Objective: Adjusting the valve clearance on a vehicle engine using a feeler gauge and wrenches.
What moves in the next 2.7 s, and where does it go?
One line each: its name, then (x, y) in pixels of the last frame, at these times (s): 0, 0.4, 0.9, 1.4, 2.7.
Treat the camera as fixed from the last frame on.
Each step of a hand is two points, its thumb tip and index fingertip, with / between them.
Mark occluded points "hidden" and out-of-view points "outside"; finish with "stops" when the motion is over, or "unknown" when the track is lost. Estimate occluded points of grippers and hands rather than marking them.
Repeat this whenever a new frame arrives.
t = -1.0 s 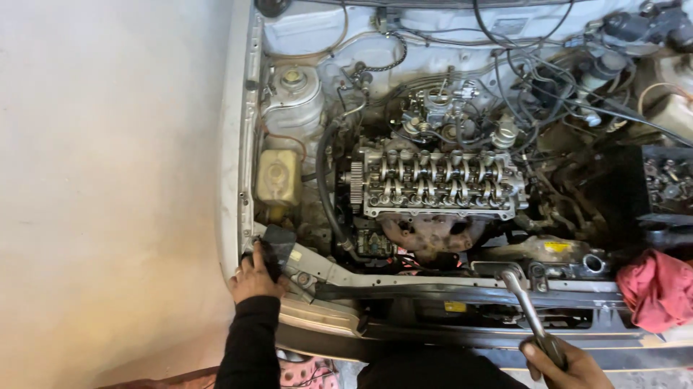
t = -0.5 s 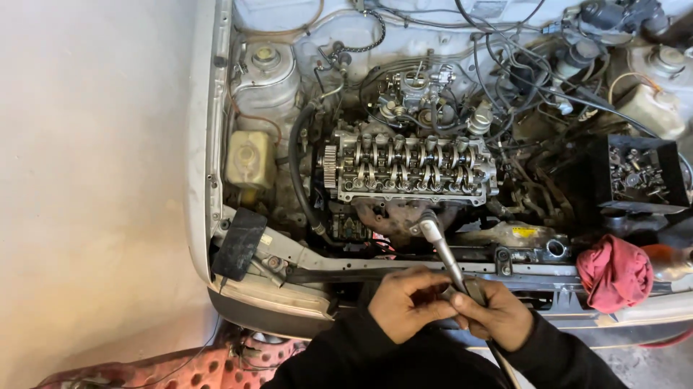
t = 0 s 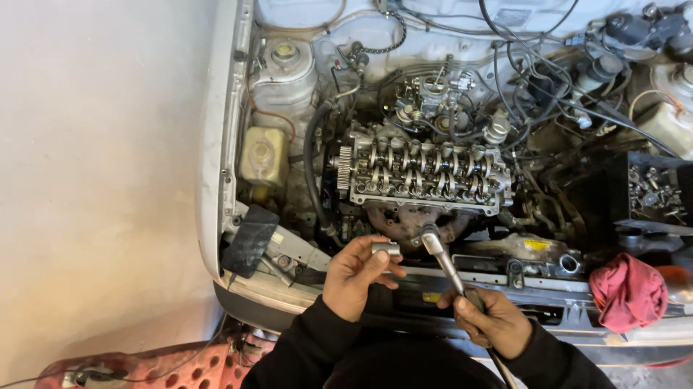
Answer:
long chrome socket wrench: (470, 301) (467, 304) (457, 313) (452, 315) (423, 162)
small chrome socket: (386, 250) (393, 267) (398, 255) (403, 265) hidden
left hand: (383, 254)/(388, 242) (400, 274)/(394, 242) (393, 258)/(397, 250) (392, 267)/(397, 261) (325, 163)/(330, 160)
right hand: (461, 300)/(446, 309) (463, 299)/(460, 323) (452, 312)/(453, 337) (447, 315)/(450, 338) (476, 174)/(490, 159)

